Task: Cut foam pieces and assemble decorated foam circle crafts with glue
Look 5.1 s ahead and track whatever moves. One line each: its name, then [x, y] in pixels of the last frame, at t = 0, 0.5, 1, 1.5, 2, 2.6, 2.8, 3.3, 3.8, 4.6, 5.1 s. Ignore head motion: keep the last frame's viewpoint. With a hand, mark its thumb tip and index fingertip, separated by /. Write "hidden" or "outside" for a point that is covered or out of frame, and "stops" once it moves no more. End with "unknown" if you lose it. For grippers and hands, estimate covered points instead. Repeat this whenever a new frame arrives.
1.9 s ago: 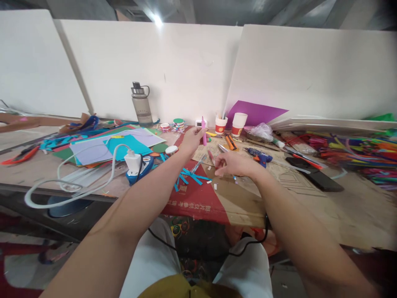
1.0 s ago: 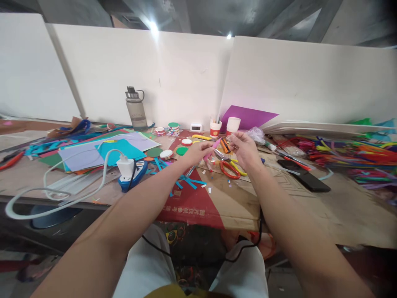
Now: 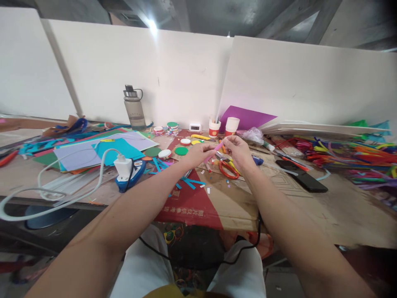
pink pen-shaped tool: [215, 151] [216, 149] [213, 140] [210, 136] [202, 127] [220, 143] [220, 144] [225, 142] [222, 140] [219, 141] [216, 140]
left hand: [216, 152]/[220, 154] [213, 153]/[214, 156] [214, 142]/[213, 143] [213, 140]/[210, 143] [207, 132]/[203, 138] [220, 149]/[217, 156] [220, 152]/[215, 161] [210, 145]/[212, 152] [226, 157]/[223, 166] [219, 153]/[214, 162] [217, 154]/[213, 163]
right hand: [223, 140]/[227, 141] [220, 142]/[225, 142] [214, 144]/[215, 144] [209, 152]/[206, 152] [222, 139]/[220, 143] [218, 141]/[215, 143] [220, 141]/[220, 147] [228, 139]/[229, 144] [224, 142]/[225, 149] [222, 142]/[221, 148] [218, 142]/[219, 150]

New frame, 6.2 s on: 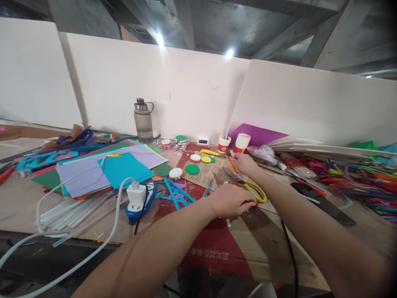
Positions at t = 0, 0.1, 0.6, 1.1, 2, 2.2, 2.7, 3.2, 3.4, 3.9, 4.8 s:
pink pen-shaped tool: [233, 156] [230, 161] [230, 165] [231, 168] stops
white round lid: [176, 173] [176, 173] [176, 173] [176, 173] [207, 155] [226, 153] [219, 159] [221, 158] [219, 159] [224, 158] [229, 177]
round craft piece with purple foam top: hidden hidden hidden hidden hidden hidden [214, 158] [215, 157] [212, 158] [206, 158] [201, 156]
left hand: [254, 205]/[255, 207] [255, 206]/[254, 207] [259, 209]/[251, 207] [275, 216]/[253, 209] [272, 214]/[252, 213] [255, 187]/[247, 199] [211, 149]/[221, 158] [213, 147]/[223, 154] [210, 148]/[221, 156] [198, 149]/[212, 155] [191, 147]/[206, 155]
right hand: [233, 160]/[234, 161] [229, 164]/[231, 165] [224, 160]/[224, 159] [192, 174]/[191, 165] [204, 158]/[207, 150] [221, 155]/[225, 149] [217, 164]/[219, 152] [216, 164]/[216, 150] [216, 164]/[215, 151] [223, 158]/[217, 155] [233, 178]/[228, 172]

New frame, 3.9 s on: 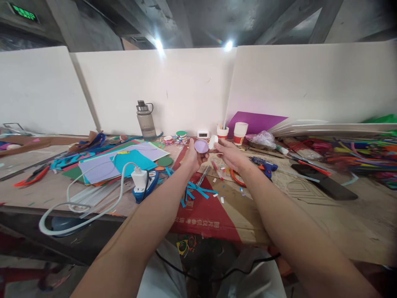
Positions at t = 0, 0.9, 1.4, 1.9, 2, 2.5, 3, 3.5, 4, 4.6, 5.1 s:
white round lid: [213, 142] [223, 162] [219, 164] hidden hidden hidden hidden [214, 164] stops
round craft piece with purple foam top: [201, 147] [196, 145] [197, 146] [194, 144] [195, 144] [196, 144] [191, 141] [202, 144] [216, 150] [218, 151] [205, 142]
left hand: [192, 138]/[206, 143] [186, 137]/[201, 143] [189, 138]/[201, 145] [184, 135]/[199, 142] [184, 136]/[199, 142] [187, 135]/[200, 142] [180, 134]/[197, 138] [194, 133]/[207, 141] [224, 153]/[220, 141] [224, 159]/[222, 142] [200, 131]/[207, 139]
right hand: [212, 143]/[210, 142] [228, 164]/[224, 159] [217, 167]/[221, 162] [198, 176]/[206, 167] [200, 176]/[205, 167] [205, 163]/[206, 160] [217, 167]/[218, 166] [217, 145]/[215, 144] [226, 138]/[216, 143] [227, 138]/[215, 142] [216, 143]/[214, 146]

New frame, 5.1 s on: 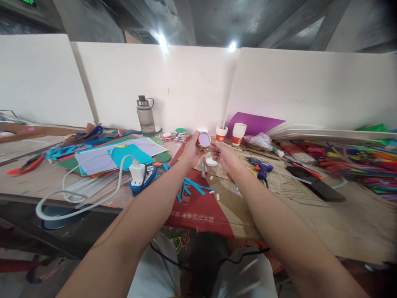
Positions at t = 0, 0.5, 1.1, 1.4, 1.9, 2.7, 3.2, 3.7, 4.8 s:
round craft piece with purple foam top: [204, 140] [208, 144] [211, 144] [212, 141] [205, 139] [208, 143] [217, 140] [227, 137] [211, 141]
left hand: [200, 129]/[206, 137] [204, 131]/[212, 141] [207, 134]/[214, 140] [203, 131]/[214, 142] [201, 132]/[204, 140] [205, 136]/[207, 142] [197, 133]/[202, 141] [170, 133]/[176, 135] [205, 133]/[218, 140]
right hand: [215, 142]/[213, 144] [213, 140]/[212, 142] [215, 142]/[214, 142] [216, 142]/[215, 142] [215, 141]/[216, 145] [207, 150]/[210, 134] [210, 148]/[216, 136] [218, 141]/[227, 134] [207, 152]/[209, 133]

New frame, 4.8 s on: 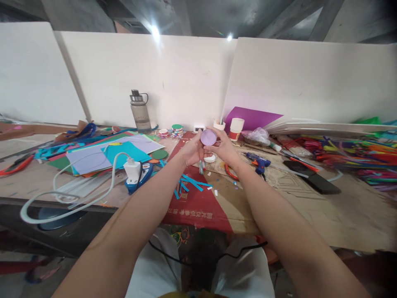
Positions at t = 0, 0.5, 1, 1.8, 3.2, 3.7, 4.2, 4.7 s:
round craft piece with purple foam top: [208, 137] [196, 136] [184, 136] [182, 138] [193, 140] [193, 141] [196, 139] [197, 139]
scissors with red and yellow handles: [230, 168] [230, 168] [230, 168] [230, 168] [218, 153] stops
left hand: [201, 129]/[215, 136] [194, 131]/[201, 129] [179, 128]/[187, 130] [180, 131]/[188, 132] [187, 132]/[199, 136] [186, 131]/[199, 138] [189, 130]/[201, 134] [193, 133]/[204, 131]
right hand: [204, 148]/[205, 129] [226, 128]/[226, 127] [229, 130]/[227, 132] [206, 142]/[203, 143] [209, 160]/[208, 150] [211, 157]/[219, 165] [212, 154]/[222, 168] [212, 156]/[218, 167]

